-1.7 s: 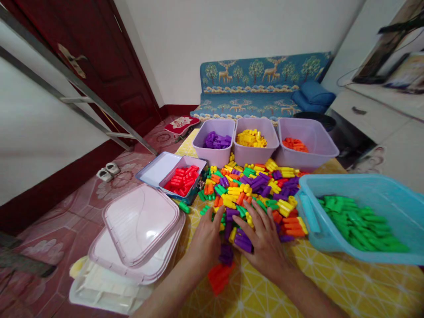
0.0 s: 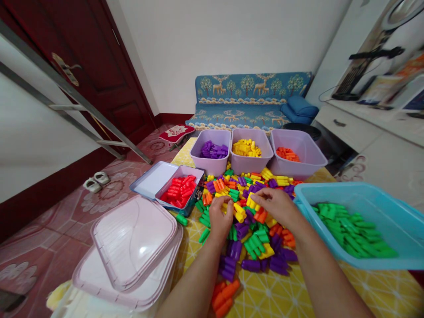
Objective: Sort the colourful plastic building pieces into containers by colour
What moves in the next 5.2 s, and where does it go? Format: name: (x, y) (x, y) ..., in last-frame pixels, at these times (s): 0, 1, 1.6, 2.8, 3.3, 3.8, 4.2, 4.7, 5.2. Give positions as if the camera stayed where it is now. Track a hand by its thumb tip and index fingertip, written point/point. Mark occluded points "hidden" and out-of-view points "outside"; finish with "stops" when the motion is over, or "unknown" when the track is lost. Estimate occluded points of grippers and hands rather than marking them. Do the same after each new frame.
green building piece: hidden hidden hidden (242, 208) (324, 185) hidden hidden hidden hidden
left hand: (230, 202)/(232, 202) (233, 208)/(238, 197) (238, 207)/(239, 197) (232, 202)/(227, 189) (230, 201)/(225, 189) (230, 201)/(217, 185) (234, 208)/(234, 190) (238, 206)/(237, 195) (236, 204)/(238, 198)
right hand: (252, 196)/(253, 202) (249, 209)/(244, 187) (247, 201)/(247, 188) (245, 209)/(242, 201) (330, 194)/(318, 186) (248, 194)/(250, 177) (240, 207)/(232, 193) (241, 205)/(238, 194) (246, 200)/(244, 193)

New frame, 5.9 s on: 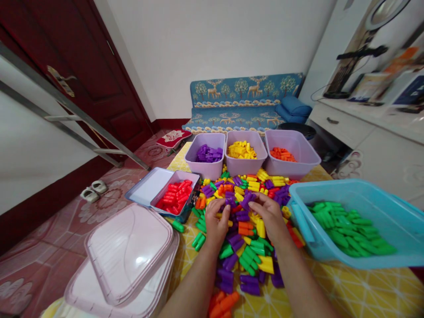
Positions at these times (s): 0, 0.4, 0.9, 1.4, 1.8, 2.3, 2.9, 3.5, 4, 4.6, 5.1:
purple building piece: (248, 200) (237, 204) (237, 207) (254, 201) hidden hidden hidden hidden hidden hidden hidden
left hand: (229, 206)/(229, 202) (229, 207)/(229, 199) (226, 205)/(229, 199) (222, 204)/(224, 198) (229, 207)/(233, 198) (225, 193)/(233, 182) (228, 194)/(227, 187) (223, 199)/(224, 188) (219, 193)/(223, 188) (222, 193)/(225, 190) (230, 198)/(234, 196)
right hand: (249, 202)/(246, 197) (236, 209)/(233, 197) (236, 211)/(236, 203) (248, 200)/(249, 195) (237, 210)/(231, 197) (239, 206)/(236, 200) (242, 202)/(241, 196) (242, 202)/(246, 188) (242, 200)/(239, 196) (240, 187)/(233, 179) (250, 186)/(250, 184)

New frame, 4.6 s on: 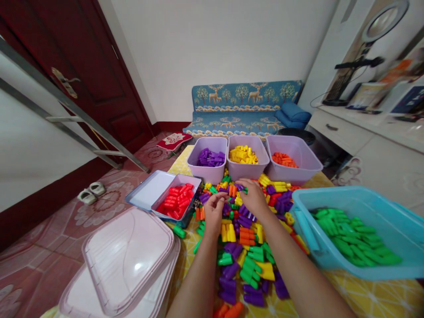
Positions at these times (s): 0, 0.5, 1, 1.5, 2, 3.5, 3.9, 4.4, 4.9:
yellow building piece: hidden hidden hidden hidden hidden (241, 197) (242, 198) (245, 206) (251, 158)
left hand: (224, 198)/(227, 195) (232, 203)/(236, 201) (239, 215)/(240, 202) (229, 198)/(230, 198) (232, 200)/(231, 196) (231, 204)/(236, 198) (227, 198)/(231, 195) (225, 195)/(229, 193) (224, 195)/(228, 193)
right hand: (242, 192)/(235, 184) (253, 192)/(252, 190) (247, 206)/(244, 201) (248, 203)/(247, 199) (247, 203)/(245, 201) (238, 210)/(240, 199) (239, 209)/(242, 201) (246, 208)/(246, 200) (256, 188)/(260, 174)

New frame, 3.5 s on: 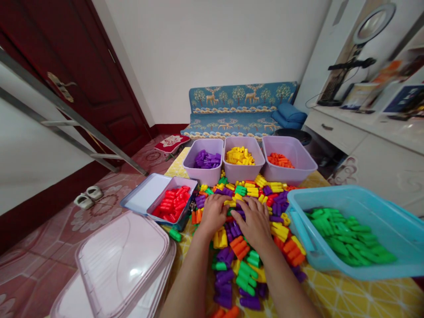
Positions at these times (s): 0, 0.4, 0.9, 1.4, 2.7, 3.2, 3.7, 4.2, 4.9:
pile of mixed-colour plastic pieces: (242, 231) (243, 230) (242, 230) (242, 230) (242, 230) (242, 230) (239, 228) (238, 220) (242, 222)
green building piece: (241, 190) (241, 190) (241, 190) (241, 190) (251, 195) (340, 210) stops
yellow building piece: (237, 199) (238, 199) (241, 207) (245, 160) hidden hidden hidden hidden hidden
left hand: (227, 206)/(233, 199) (223, 199)/(227, 197) (221, 197)/(225, 195) (220, 197)/(224, 194) (224, 198)/(227, 201) (224, 198)/(226, 201) (223, 197)/(226, 200) (218, 194)/(225, 194) (226, 201)/(229, 196)
right hand: (234, 211)/(237, 201) (235, 211)/(238, 202) (241, 209)/(242, 201) (251, 189)/(254, 175) (256, 197)/(257, 194) (268, 250)/(272, 226) (257, 237)/(267, 216) (215, 287)/(211, 250) (232, 202)/(236, 188)

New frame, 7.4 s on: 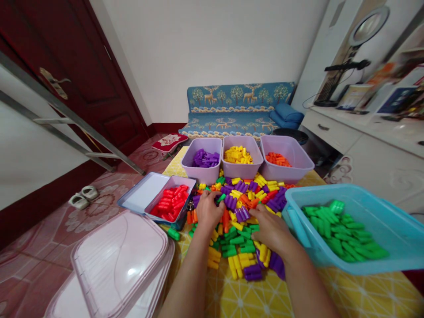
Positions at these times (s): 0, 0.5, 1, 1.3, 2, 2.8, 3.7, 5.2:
yellow building piece: hidden (242, 202) (240, 199) (240, 199) (242, 197) (236, 207) (254, 195) hidden
left hand: (221, 201)/(220, 194) (223, 196)/(223, 190) (222, 192)/(224, 192) (220, 191)/(220, 193) (223, 193)/(221, 194) (219, 194)/(220, 193) (227, 197)/(230, 195) (234, 210)/(234, 190)
right hand: (258, 231)/(249, 217) (246, 201)/(245, 200) (241, 204)/(242, 195) (244, 201)/(243, 196) (247, 200)/(248, 194) (240, 205)/(239, 202) (260, 195)/(259, 191) (250, 201)/(254, 192)

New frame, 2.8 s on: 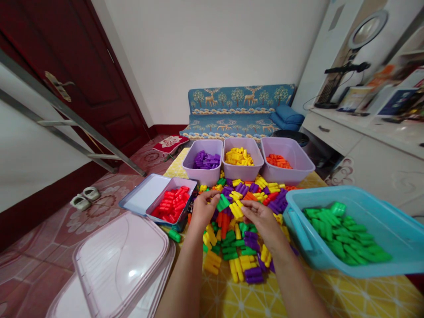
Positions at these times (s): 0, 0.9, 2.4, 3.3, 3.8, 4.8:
yellow building piece: (237, 209) (255, 197) hidden hidden hidden hidden
left hand: (220, 195)/(220, 194) (228, 198)/(231, 197) (235, 212)/(235, 191) (237, 203)/(234, 196) (235, 199)/(237, 199) (250, 203)/(253, 187)
right hand: (241, 207)/(240, 203) (261, 197)/(260, 193) (251, 203)/(255, 194) (238, 210)/(237, 194) (239, 213)/(237, 204) (252, 208)/(252, 194)

